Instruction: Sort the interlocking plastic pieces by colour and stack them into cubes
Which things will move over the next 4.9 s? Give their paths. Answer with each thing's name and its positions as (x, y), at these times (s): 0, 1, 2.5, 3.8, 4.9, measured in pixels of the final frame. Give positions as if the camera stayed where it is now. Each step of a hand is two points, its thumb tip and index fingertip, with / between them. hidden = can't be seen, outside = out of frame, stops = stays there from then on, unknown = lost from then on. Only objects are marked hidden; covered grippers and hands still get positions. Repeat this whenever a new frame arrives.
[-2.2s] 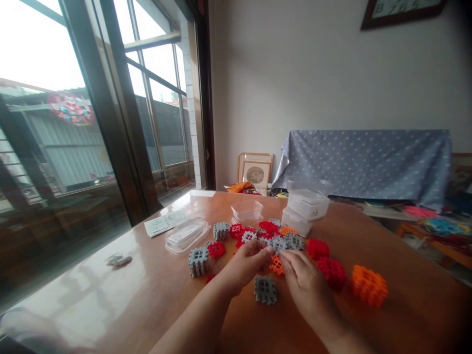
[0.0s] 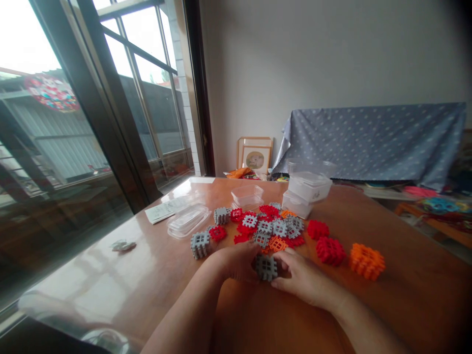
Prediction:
grey lattice piece: (261, 239) (261, 239) (262, 238) (274, 239) (267, 255)
left hand: (256, 285)/(259, 268) (250, 272)/(250, 274) (250, 242)/(254, 240) (272, 238)/(269, 236) (269, 247)/(266, 245)
right hand: (278, 283)/(275, 269) (284, 275)/(285, 278) (280, 256)/(280, 260) (290, 238)/(278, 236) (274, 267)/(270, 247)

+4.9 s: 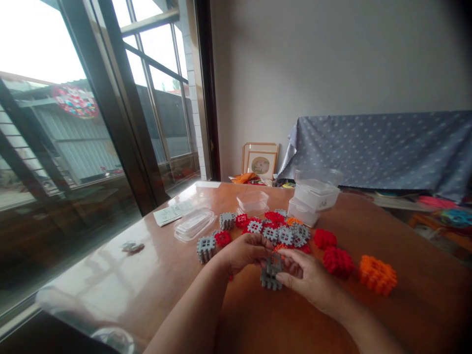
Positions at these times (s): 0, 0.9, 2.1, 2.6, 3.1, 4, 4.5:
grey lattice piece: (273, 263) (271, 272) stops
left hand: (275, 255)/(272, 252) (263, 246)/(261, 247) unknown
right hand: (280, 275)/(276, 255) (279, 285)/(275, 263) (293, 250)/(291, 249) (294, 249)/(292, 247) (291, 253)/(288, 252) (272, 254)/(268, 244) (256, 233)/(256, 223)

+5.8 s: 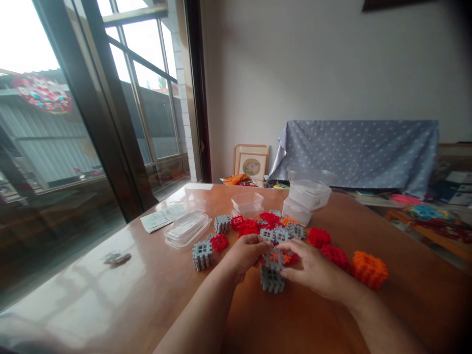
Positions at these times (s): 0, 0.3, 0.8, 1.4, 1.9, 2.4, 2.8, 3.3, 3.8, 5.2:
grey lattice piece: (274, 260) (274, 270) stops
left hand: (273, 245)/(268, 249) (266, 247)/(263, 250) (261, 254)/(262, 253) (254, 251)/(256, 251) (252, 250)/(254, 251) (252, 251)/(253, 251) (252, 250)/(253, 249) (252, 251)/(253, 250) (252, 250)/(252, 249) (252, 254)/(254, 255)
right hand: (284, 270)/(276, 251) (287, 284)/(278, 263) (288, 290)/(286, 273) (294, 277)/(295, 278) (280, 247)/(278, 236) (268, 243)/(270, 238) (269, 241)/(271, 231) (269, 243)/(271, 237) (268, 243)/(270, 235) (267, 249)/(267, 237)

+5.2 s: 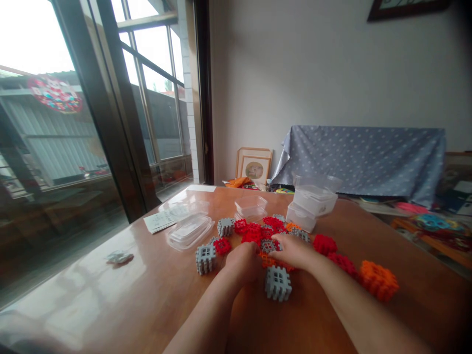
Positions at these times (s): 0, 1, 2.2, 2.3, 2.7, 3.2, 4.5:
grey lattice piece: (270, 246) (285, 244) (279, 272) stops
left hand: (256, 259)/(258, 260) (279, 246)/(276, 249) (273, 245)/(267, 253) (273, 247)/(268, 253) (273, 250)/(269, 254) (271, 251)/(268, 254) (272, 257)/(273, 251)

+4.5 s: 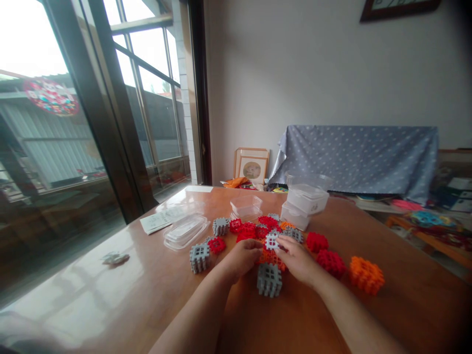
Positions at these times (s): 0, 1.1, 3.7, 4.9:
grey lattice piece: (272, 240) (273, 242) (269, 273) (269, 273)
left hand: (263, 255)/(265, 249) (261, 253)/(265, 241) (194, 214)/(201, 214) (198, 213)/(206, 213)
right hand: (277, 249)/(273, 239) (281, 245)/(274, 236) (244, 232)/(234, 225) (245, 280)/(240, 283)

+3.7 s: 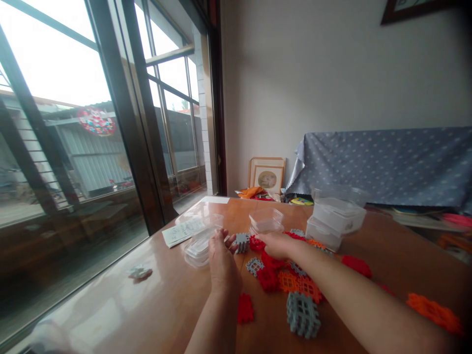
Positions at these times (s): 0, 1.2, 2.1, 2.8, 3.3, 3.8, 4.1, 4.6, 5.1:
left hand: (218, 232)/(224, 231) (223, 231)/(229, 230) (312, 287)/(307, 287) (305, 341)/(299, 307) (304, 339)/(299, 316) (304, 349)/(293, 311) (308, 353)/(293, 307) outside/(295, 304) outside/(295, 310)
right hand: (268, 250)/(256, 242) (276, 312)/(270, 315) (343, 304)/(338, 308) (325, 332)/(332, 332) (331, 345)/(329, 337) (337, 351)/(325, 340) (337, 352)/(322, 337) (333, 347)/(322, 334) (329, 335)/(330, 328)

